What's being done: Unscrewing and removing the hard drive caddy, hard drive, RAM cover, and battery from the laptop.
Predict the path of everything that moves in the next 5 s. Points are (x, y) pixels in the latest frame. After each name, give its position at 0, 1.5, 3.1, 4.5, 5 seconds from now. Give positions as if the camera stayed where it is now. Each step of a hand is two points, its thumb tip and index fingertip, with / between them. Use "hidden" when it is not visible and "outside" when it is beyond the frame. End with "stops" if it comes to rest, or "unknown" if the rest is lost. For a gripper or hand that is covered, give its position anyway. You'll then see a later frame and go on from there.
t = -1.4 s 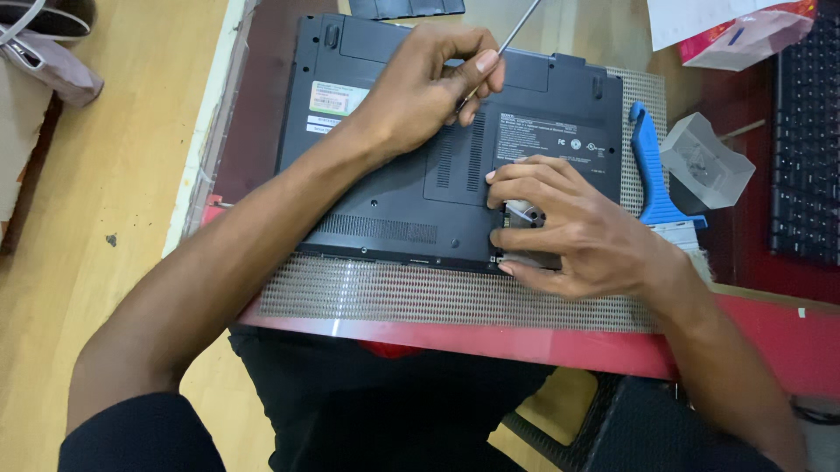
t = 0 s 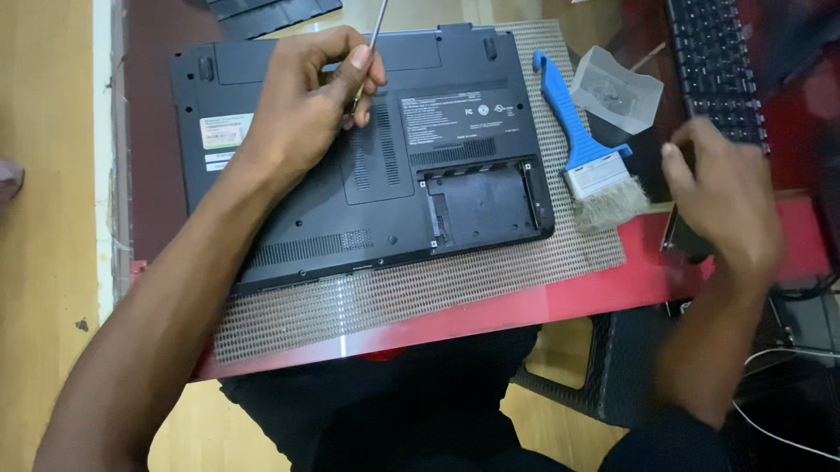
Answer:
orange and black screwdriver: (379, 21) (382, 26) outside outside outside
hard drive in metal caddy: (689, 231) (684, 221) (519, 129) hidden outside
left hand: (373, 52)/(381, 91) (374, 55)/(382, 94) (333, 30)/(359, 71) outside outside/(272, 19)
right hand: (670, 156)/(677, 154) (659, 253)/(695, 214) (539, 145)/(535, 111) unknown

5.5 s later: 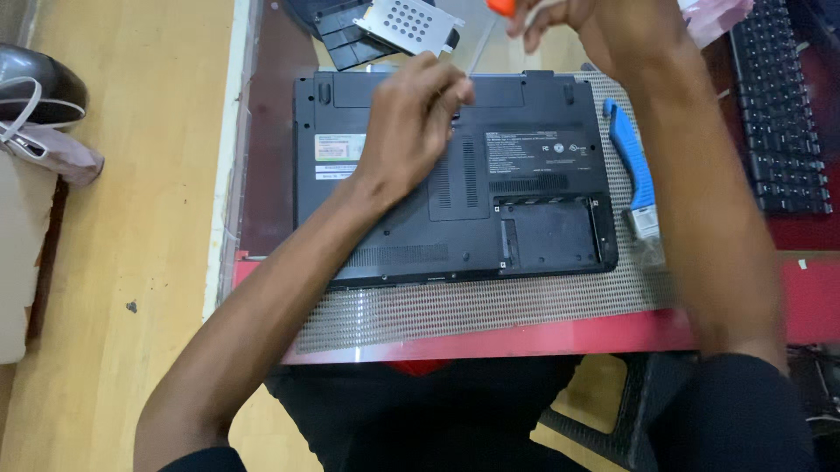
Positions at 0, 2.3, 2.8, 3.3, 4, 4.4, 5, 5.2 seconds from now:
orange and black screwdriver: (496, 10) (591, 200) (609, 183) (614, 155) (632, 53) (551, 41) (506, 57) (503, 60)
black vented RAM cover: (458, 174) hidden (414, 24) (409, 17) (400, 7) stops
right hand: (557, 3)/outside (545, 158)/(541, 153) (598, 111)/(576, 118) (621, 108)/(642, 69) (647, 16)/(632, 32) (563, 55)/outside (533, 74)/(539, 12) (524, 85)/(528, 21)

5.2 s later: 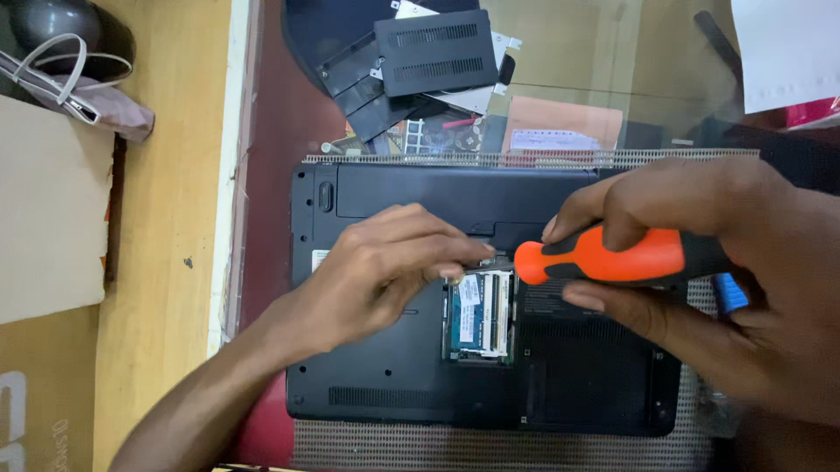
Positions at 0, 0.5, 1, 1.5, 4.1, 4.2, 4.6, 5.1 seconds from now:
orange and black screwdriver: (554, 261) (534, 303) (506, 323) (456, 335) hidden outside outside outside
left hand: (457, 270)/(488, 256) (467, 301)/(488, 306) (462, 302)/(473, 317) (458, 335)/(482, 338) (728, 294)/(764, 275) (545, 268)/(556, 237) (290, 309)/(285, 305) (285, 319)/(291, 304)
right hand: (580, 303)/(602, 221) (540, 343)/(564, 260) (478, 349)/(545, 280) (507, 353)/(423, 308) unknown

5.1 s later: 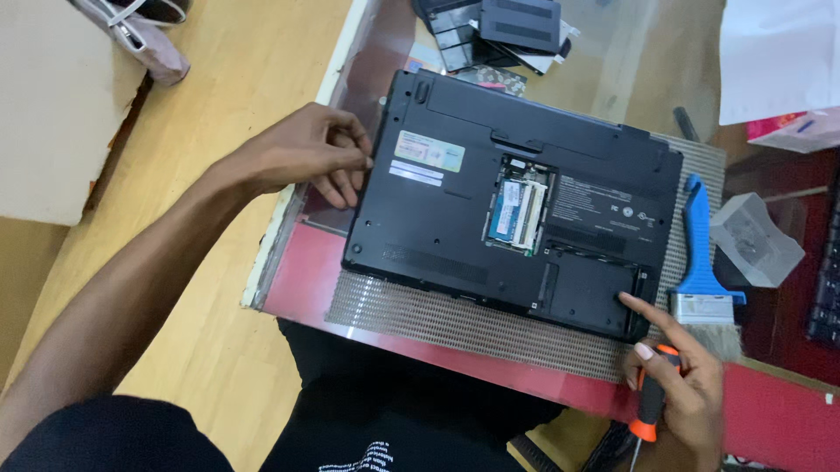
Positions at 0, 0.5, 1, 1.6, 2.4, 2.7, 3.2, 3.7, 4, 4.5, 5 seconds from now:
orange and black screwdriver: (644, 423) (634, 425) (649, 423) (620, 191) (627, 186) (615, 190) (613, 176) (620, 168) (622, 170) (619, 176) (616, 195)
right hand: (641, 352)/(627, 301) (640, 351)/(618, 318) (674, 354)/(654, 359) (654, 185)/(682, 184) (667, 168)/(695, 172) (643, 184)/(668, 179) (636, 167)/(669, 156) (642, 152)/(675, 149) (652, 150)/(682, 153) (654, 156)/(679, 158) (627, 222)/(628, 183)

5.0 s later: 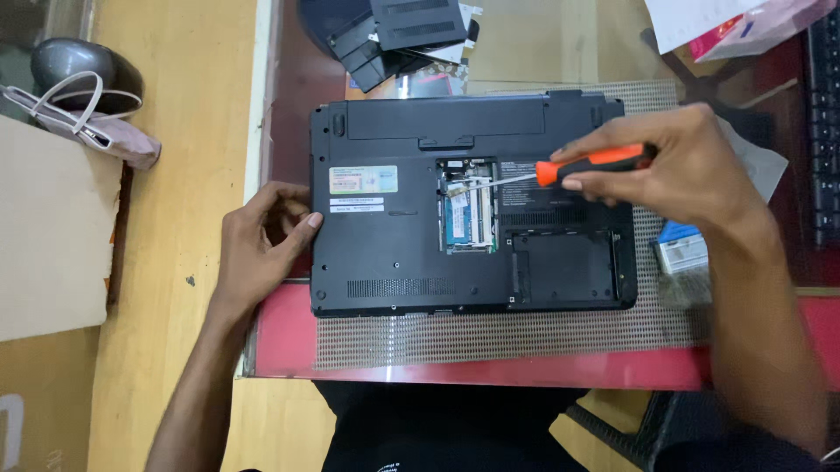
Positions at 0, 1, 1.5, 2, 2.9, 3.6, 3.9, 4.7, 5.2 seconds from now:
orange and black screwdriver: (551, 173) (580, 157) (559, 172) (565, 174) (534, 170) (615, 118) (680, 181) (586, 222) (569, 214)
left hand: (318, 222)/(312, 209) (304, 231)/(310, 209) (314, 240)/(310, 242) (309, 234)/(312, 237) (315, 234)/(313, 247) (309, 217)/(312, 245) (372, 161)/(357, 124) (430, 150)/(462, 100) (436, 142)/(465, 104)
right hand: (570, 198)/(559, 158) (594, 170)/(597, 143) (580, 183)/(580, 157) (587, 182)/(587, 161) (555, 172)/(549, 159) (657, 105)/(681, 71) (651, 111)/(663, 97) (531, 182)/(471, 147) (508, 170)/(466, 147)

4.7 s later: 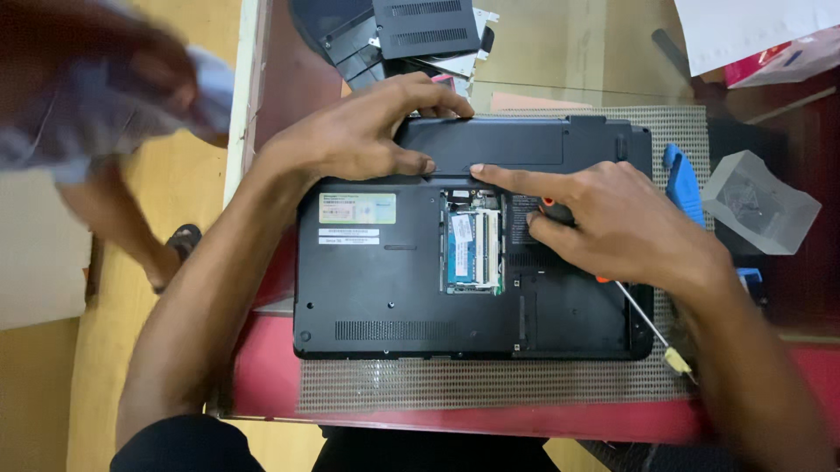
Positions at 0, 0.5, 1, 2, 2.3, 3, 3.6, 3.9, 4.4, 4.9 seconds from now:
orange and black screwdriver: (602, 271) (595, 262) (567, 271) (529, 274) (511, 247) (474, 191) (770, 309) (703, 299) (671, 285) (661, 318)
left hand: (431, 178)/(469, 121) (438, 169)/(473, 131) (432, 174)/(436, 169) (416, 185)/(432, 182) (414, 189)/(434, 177) (425, 182)/(435, 178) (445, 161)/(446, 125) (417, 148)/(449, 122) (438, 172)/(450, 122) (439, 169)/(452, 121)
right hand: (542, 221)/(476, 174) (517, 206)/(471, 176) (507, 195)/(472, 176) (466, 182)/(477, 177) (467, 185)/(469, 176) (478, 188)/(470, 172) (686, 190)/(714, 224) (667, 213)/(689, 229) (673, 207)/(682, 167) (476, 170)/(472, 132)

